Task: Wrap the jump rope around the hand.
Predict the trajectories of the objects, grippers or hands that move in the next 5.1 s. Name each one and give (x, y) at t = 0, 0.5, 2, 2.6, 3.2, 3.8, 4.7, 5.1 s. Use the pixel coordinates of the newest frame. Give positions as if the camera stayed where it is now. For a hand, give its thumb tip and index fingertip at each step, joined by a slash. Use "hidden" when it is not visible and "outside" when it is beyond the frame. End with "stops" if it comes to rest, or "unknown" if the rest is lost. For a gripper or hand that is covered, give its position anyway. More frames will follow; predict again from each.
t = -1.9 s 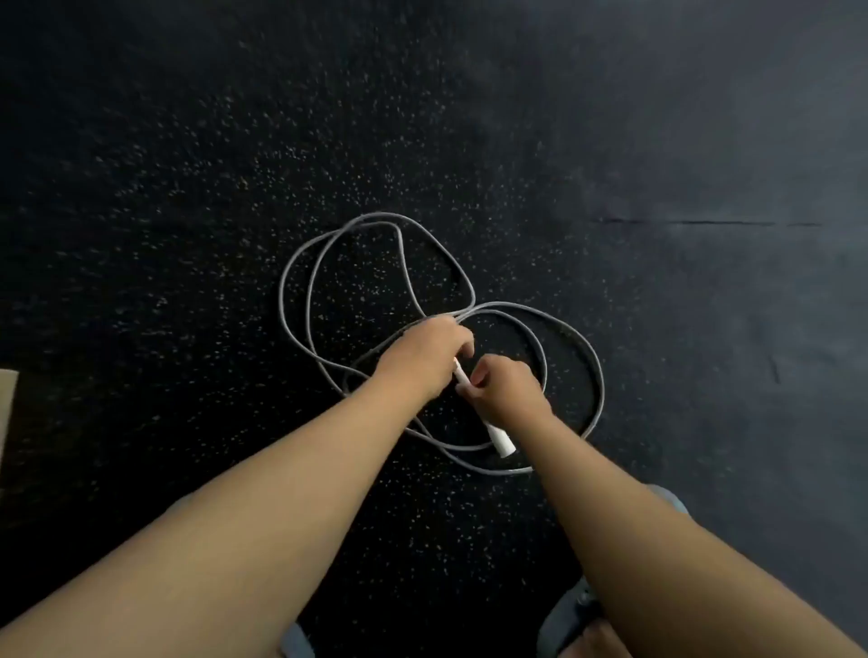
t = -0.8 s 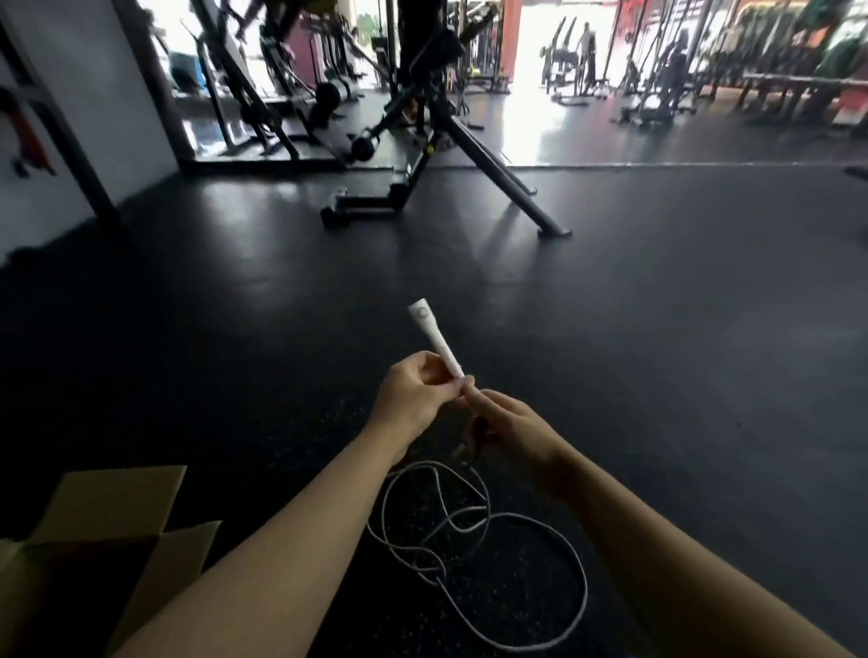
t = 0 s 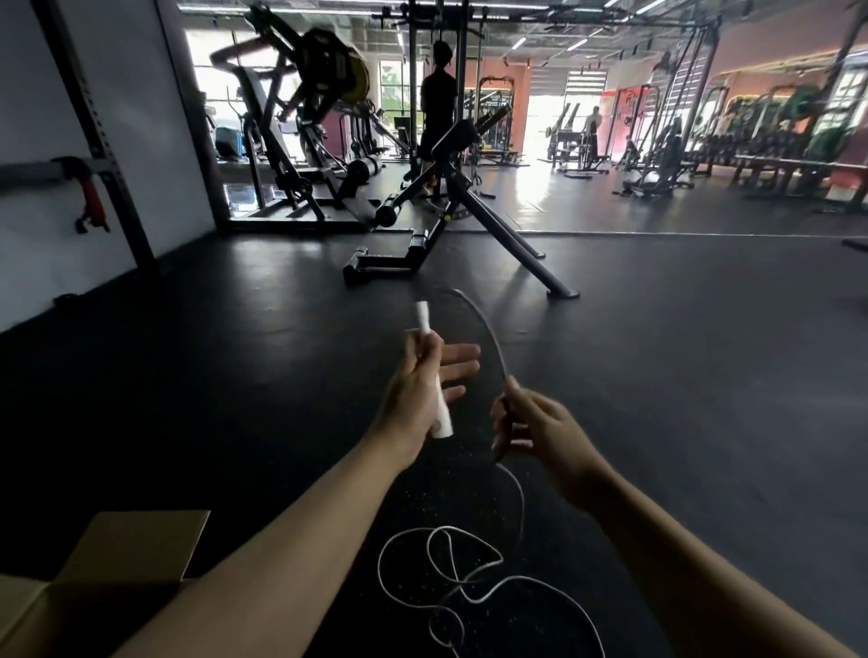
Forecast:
grey jump rope with white handle: (475, 468) (482, 430) (481, 372) (470, 356) (457, 300) (467, 369) (471, 298) (469, 310)
left hand: (434, 332)/(449, 336) (438, 336)/(385, 279) (463, 305)/(455, 275) (471, 290)/(453, 327) (432, 288)/(452, 289) (505, 363)/(506, 309) (436, 255)/(456, 274) (448, 287)/(418, 250)
right hand: (506, 381)/(489, 416) (491, 367)/(482, 368) (501, 341)/(511, 370) (562, 301)/(565, 351) (488, 312)/(488, 335) (490, 332)/(490, 310) (516, 290)/(481, 324) (509, 280)/(510, 313)

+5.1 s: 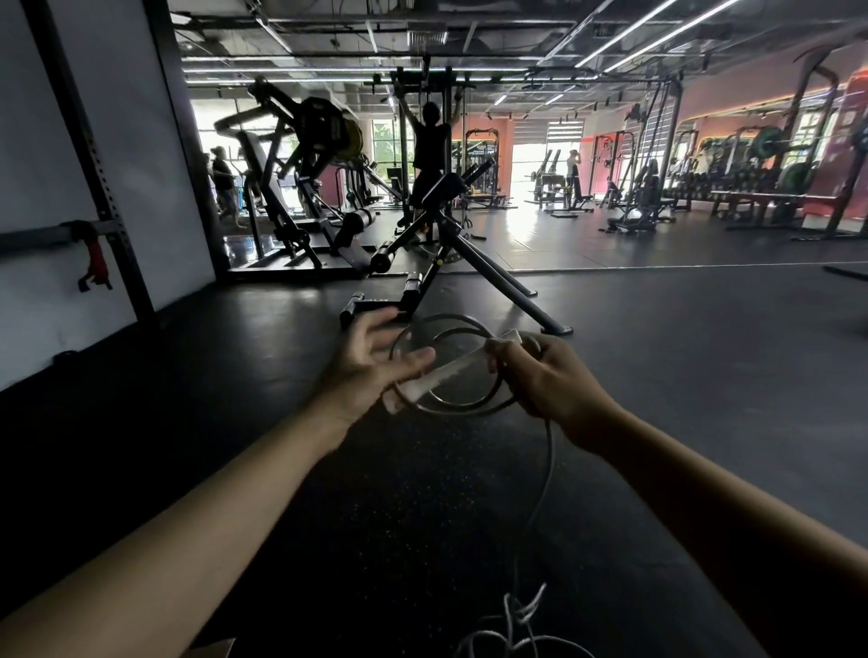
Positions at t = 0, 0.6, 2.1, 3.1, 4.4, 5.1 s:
grey jump rope with white handle: (454, 369) (460, 402) (466, 410) (469, 353) (456, 322) (453, 353)
left hand: (434, 349)/(405, 313) (483, 353)/(452, 380) (494, 399)/(497, 377) (446, 336)/(394, 291) (383, 295)/(422, 325) (437, 325)/(402, 246)
right hand: (490, 340)/(492, 371) (548, 317)/(547, 384) (510, 329)/(509, 347) (495, 321)/(493, 355) (454, 341)/(438, 343) (477, 353)/(476, 366)

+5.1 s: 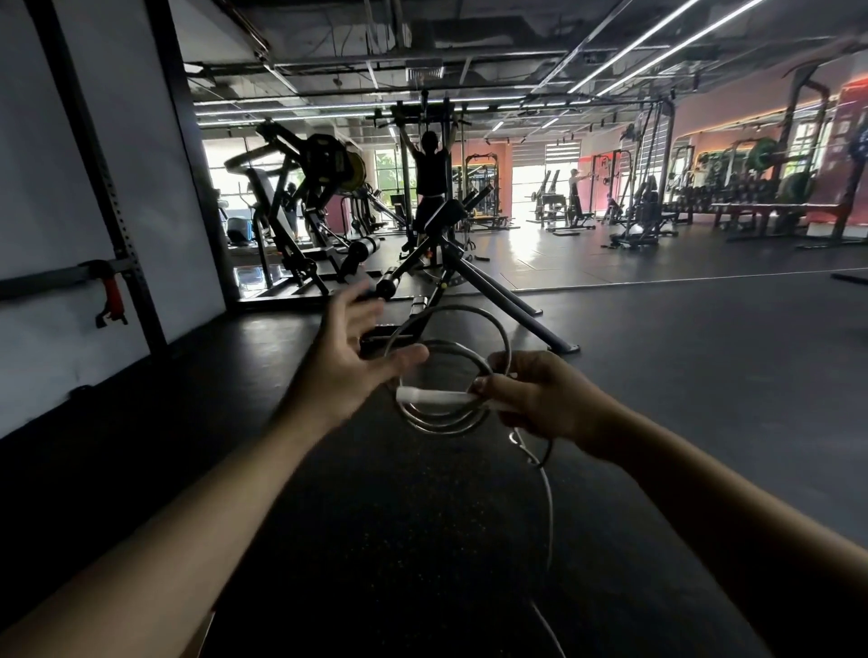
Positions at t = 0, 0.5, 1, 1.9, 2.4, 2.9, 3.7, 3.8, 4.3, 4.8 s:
grey jump rope with white handle: (452, 384) (451, 442) (456, 366) (467, 392) (449, 418) (439, 305) (443, 377) (442, 383) (432, 430) (430, 380)
left hand: (434, 359)/(400, 284) (501, 450)/(480, 414) (453, 309)/(459, 319) (480, 372)/(474, 316) (472, 358)/(442, 388) (406, 288)/(429, 317) (447, 381)/(433, 270) (480, 410)/(494, 274) (489, 436)/(469, 413) (451, 341)/(446, 325)
right hand: (475, 383)/(474, 396) (480, 413)/(479, 379) (550, 312)/(537, 377) (470, 348)/(483, 382) (520, 365)/(558, 415) (489, 334)/(438, 354) (475, 381)/(480, 389) (472, 385)/(482, 390) (476, 392)/(481, 395) (548, 385)/(507, 378)

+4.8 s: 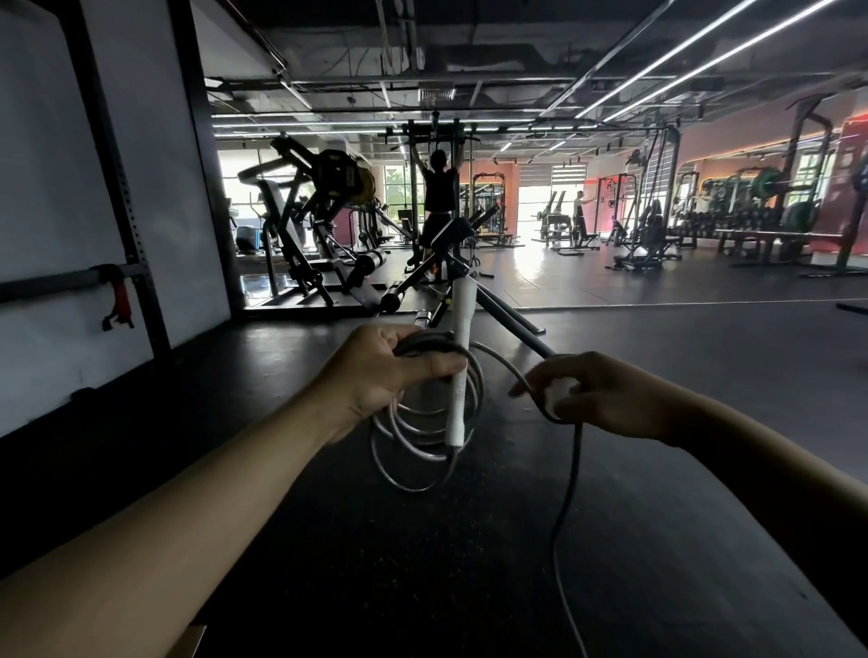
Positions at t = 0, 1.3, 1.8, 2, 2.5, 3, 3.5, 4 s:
grey jump rope with white handle: (437, 400) (466, 405) (433, 413) (433, 382) (426, 308) (428, 313) (440, 340) (440, 420)
left hand: (459, 363)/(454, 347) (472, 383)/(466, 297) (469, 378)/(434, 383) (454, 339)/(435, 352) (393, 291)/(415, 322) (392, 293)/(438, 311) (452, 338)/(411, 243) (517, 431)/(494, 399)
right hand: (552, 410)/(512, 401) (473, 356)/(472, 375) (504, 359)/(488, 379) (490, 348)/(499, 407) (462, 356)/(465, 347) (455, 342)/(441, 365) (476, 345)/(493, 351) (481, 379)/(491, 393)

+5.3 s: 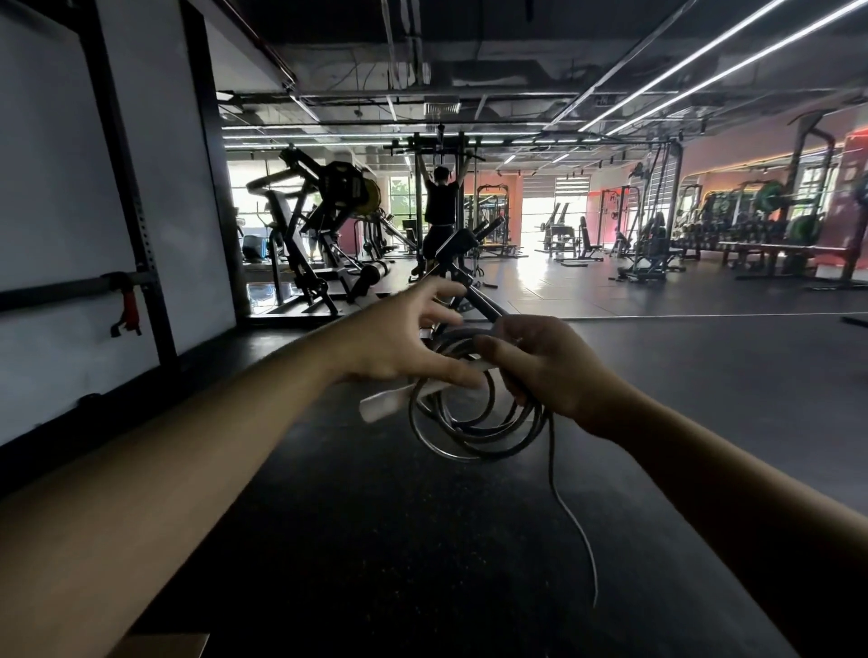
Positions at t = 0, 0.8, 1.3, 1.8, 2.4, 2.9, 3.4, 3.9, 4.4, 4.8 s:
grey jump rope with white handle: (475, 397) (487, 348) (444, 337) (454, 370) (453, 464) (482, 401) (481, 362) (480, 405) (488, 425) (483, 325)
left hand: (481, 389)/(474, 303) (478, 302)/(464, 337) (406, 321)/(439, 360) (443, 351)/(431, 348) (521, 474)/(511, 373) (513, 362)/(503, 354) (469, 308)/(458, 315) (504, 386)/(484, 315) (533, 384)/(487, 413) (453, 286)/(485, 334)
right hand: (475, 340)/(484, 367) (565, 342)/(501, 381) (490, 360)/(459, 377) (481, 377)/(488, 395) (493, 421)/(484, 380) (572, 304)/(546, 359) (529, 317)/(506, 365) (476, 338)/(499, 378) (552, 311)/(547, 383) (566, 339)/(475, 366)

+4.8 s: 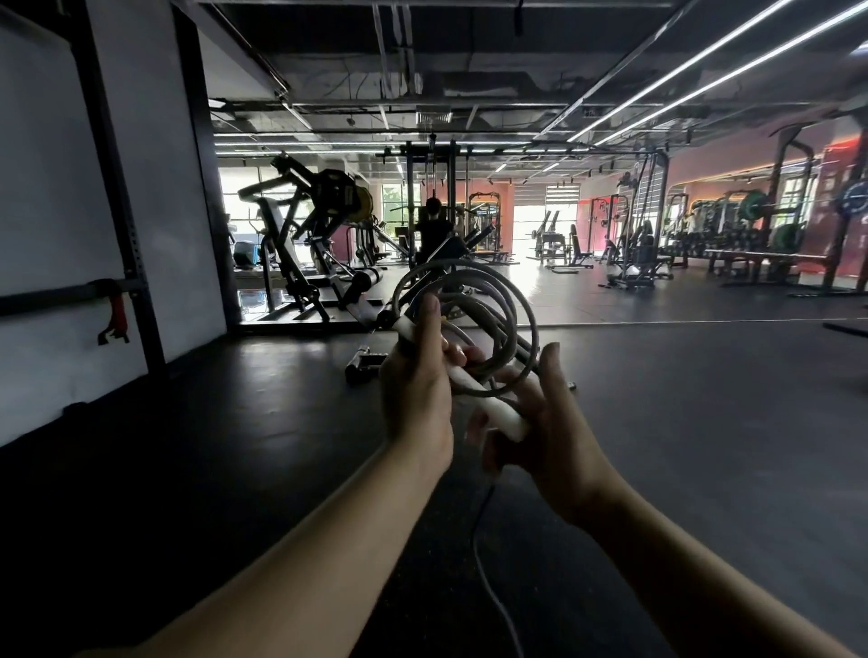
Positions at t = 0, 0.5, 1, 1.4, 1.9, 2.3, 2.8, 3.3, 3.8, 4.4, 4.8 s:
grey jump rope with white handle: (464, 332) (456, 353) (449, 421) (440, 415) (474, 350) (468, 361) (471, 416) (453, 405) (436, 330) (466, 356) (452, 428)
left hand: (435, 295)/(466, 341) (451, 352)/(439, 342) (516, 428)/(517, 348) (490, 402)/(474, 382) (443, 297)/(450, 313) (446, 335)/(455, 342) (498, 406)/(488, 383) (467, 366)/(450, 383) (411, 307)/(447, 321) (442, 362)/(406, 293) (521, 430)/(523, 367)
right hand: (540, 345)/(457, 372) (485, 359)/(490, 374) (480, 381)/(480, 373) (547, 320)/(544, 380) (517, 314)/(477, 343) (507, 320)/(484, 354) (449, 352)/(471, 370) (541, 311)/(540, 382) (474, 332)/(462, 364) (497, 330)/(504, 347) (489, 384)/(480, 381)

